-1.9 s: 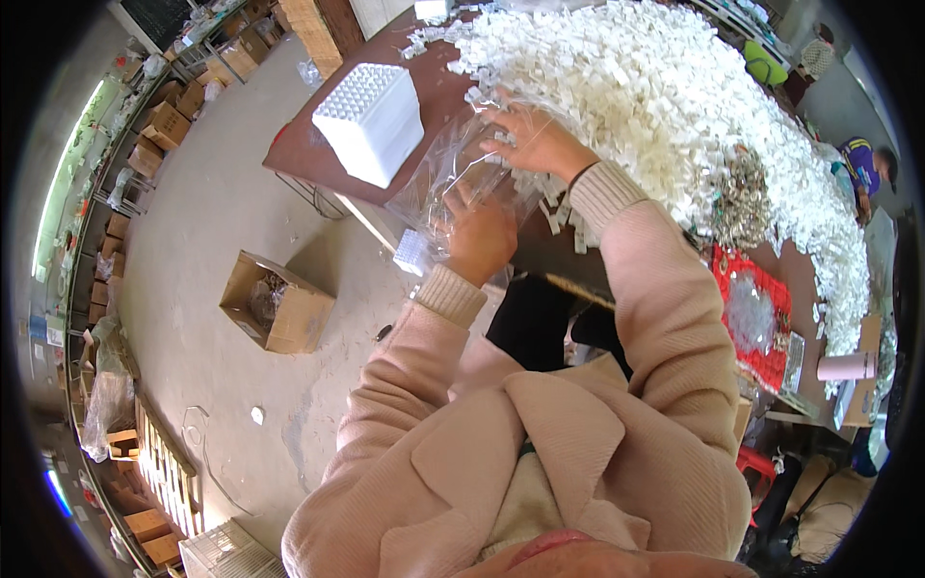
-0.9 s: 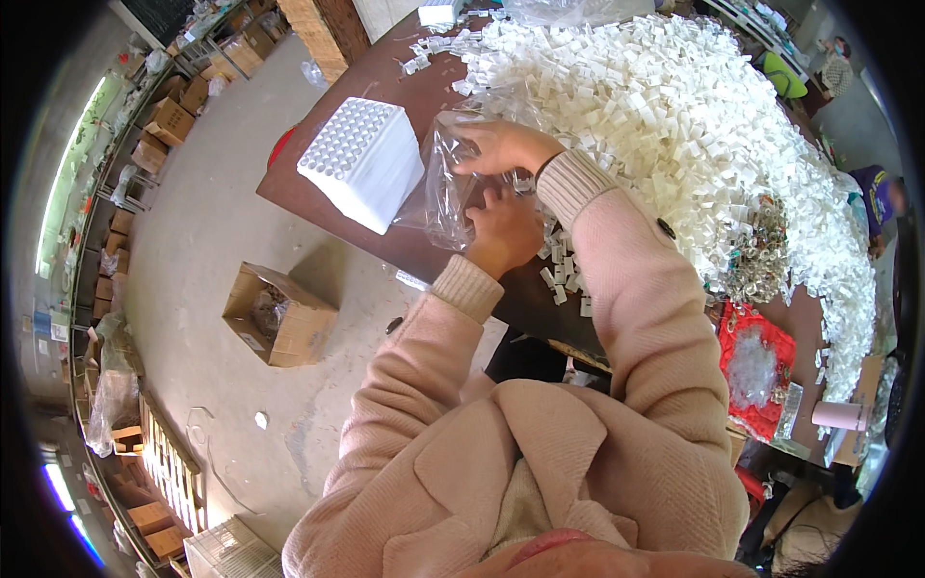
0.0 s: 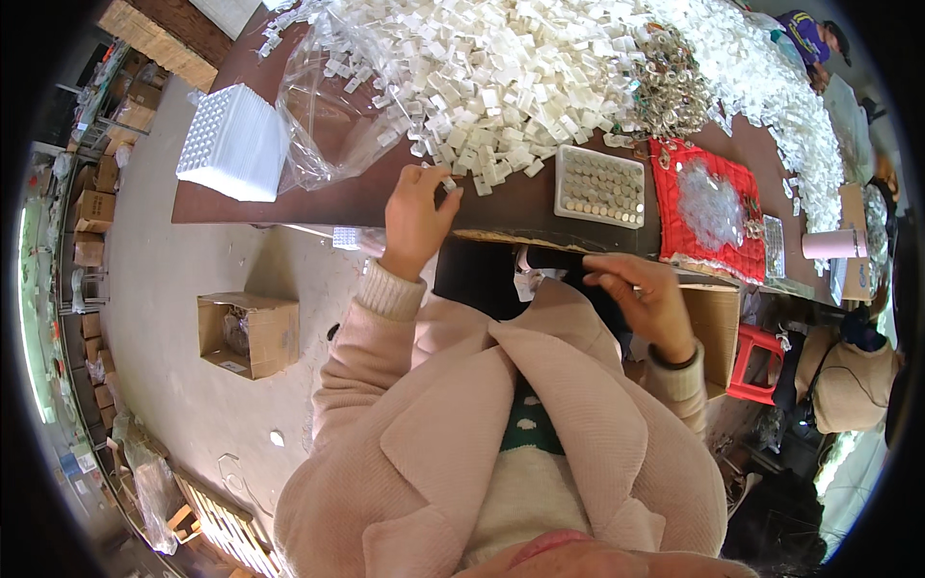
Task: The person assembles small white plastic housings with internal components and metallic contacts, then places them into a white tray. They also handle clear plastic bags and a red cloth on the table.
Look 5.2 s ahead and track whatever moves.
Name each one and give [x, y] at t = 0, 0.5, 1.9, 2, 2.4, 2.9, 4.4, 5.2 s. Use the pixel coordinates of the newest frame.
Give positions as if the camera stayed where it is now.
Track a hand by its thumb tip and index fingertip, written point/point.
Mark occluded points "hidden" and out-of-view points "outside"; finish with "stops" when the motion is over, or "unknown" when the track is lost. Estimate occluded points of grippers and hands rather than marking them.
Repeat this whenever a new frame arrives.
white hinged plastic housing: [448, 185] [505, 201] [609, 208] [599, 211] [559, 193] [554, 197] [552, 201] [562, 217]
coiled LED wire string: hidden hidden hidden hidden hidden [572, 201] [556, 256] [566, 268]
left hand: [455, 188]/[443, 173] [492, 220]/[490, 198] [601, 221]/[596, 192] [589, 222]/[583, 194] [559, 210]/[543, 192] [553, 218]/[540, 195] [546, 222]/[538, 206] [546, 229]/[551, 215]
right hand: [601, 275]/[592, 257] [569, 237]/[565, 223] [631, 213]/[638, 196] [615, 221]/[621, 203] [590, 222]/[597, 203] [587, 212]/[592, 201] [568, 244]/[571, 218] [616, 223]/[613, 211]

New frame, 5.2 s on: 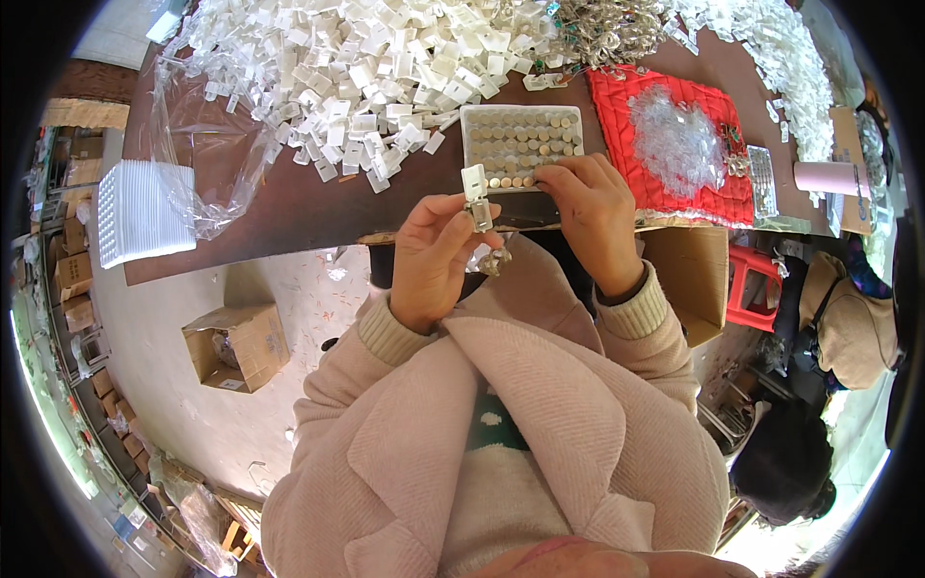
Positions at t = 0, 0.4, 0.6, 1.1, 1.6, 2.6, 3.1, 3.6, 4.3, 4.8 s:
white hinged plastic housing: [477, 198] [488, 191] [494, 189] [493, 194] [488, 196] [482, 202] [474, 215] [480, 219] [482, 222] [535, 245]
coiled LED wire string: [491, 260] [503, 254] [509, 253] [500, 267] [498, 262] [477, 275] [480, 270] [483, 275] [476, 274] [527, 294]
left hand: [458, 218]/[462, 199] [467, 212]/[474, 194] [476, 211]/[481, 194] [476, 218]/[482, 205] [469, 215]/[472, 200] [456, 217]/[467, 208] [451, 211]/[480, 183] [447, 214]/[474, 200] [468, 218]/[470, 224] [519, 234]/[527, 238]
right hand: [554, 187]/[545, 175] [545, 186]/[542, 171] [516, 219]/[515, 196] [512, 229]/[499, 207] [547, 188]/[535, 172] [502, 210]/[508, 176] [490, 234]/[478, 215] [494, 235]/[488, 213] [503, 235]/[494, 223] [578, 245]/[579, 227]

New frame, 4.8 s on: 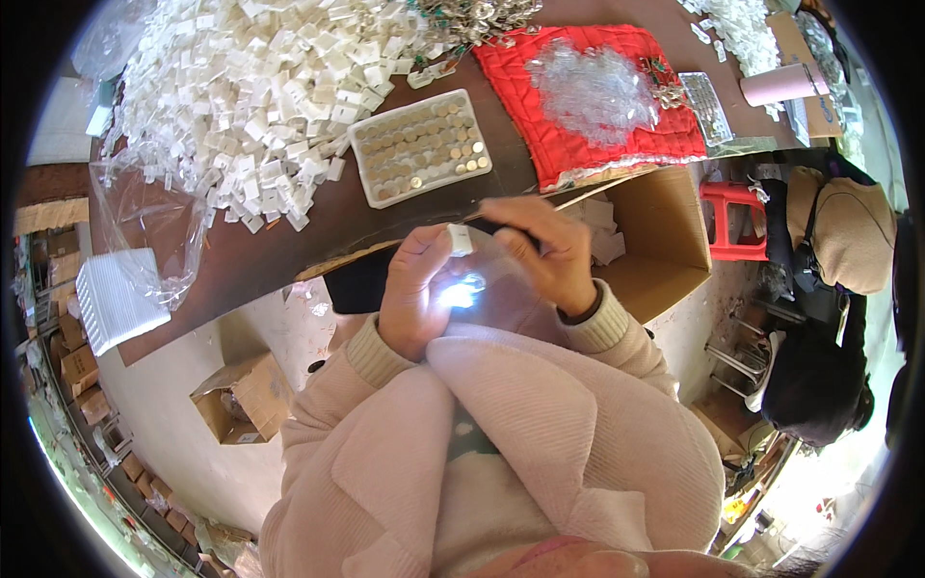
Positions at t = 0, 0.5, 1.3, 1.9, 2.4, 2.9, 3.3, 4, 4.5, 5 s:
white hinged plastic housing: [458, 240] [459, 235] [458, 239] [449, 223] [436, 229] [437, 232] [402, 220] [392, 197] [369, 209] [347, 220]
coiled LED wire string: [462, 290] [464, 280] [459, 286] [453, 272] [450, 268] [449, 270] [415, 263] [406, 250] [368, 261] [363, 267]
white hinged plastic housing: [431, 74] [431, 74] [431, 74] [431, 74] [431, 74] [431, 74] [431, 74] [389, 130] [338, 188] [332, 191]
small clear plastic tab: hidden hidden [557, 122] [499, 169] hidden hidden hidden hidden hidden hidden
left hand: [438, 233]/[450, 234] [436, 238]/[443, 227] [438, 238]/[444, 227] [428, 229]/[435, 214] [416, 236]/[413, 214] [424, 238]/[417, 220] [386, 219]/[402, 201] [379, 183]/[407, 164] [338, 202]/[359, 182] [347, 206]/[359, 190]
right hand: [502, 228]/[496, 209] [548, 122]/[546, 113] [573, 126]/[570, 117] [520, 174]/[513, 161] [452, 220]/[447, 208] [456, 219]/[448, 212] [459, 86]/[452, 78] [442, 138]/[424, 135] [373, 28]/[384, 4] outside

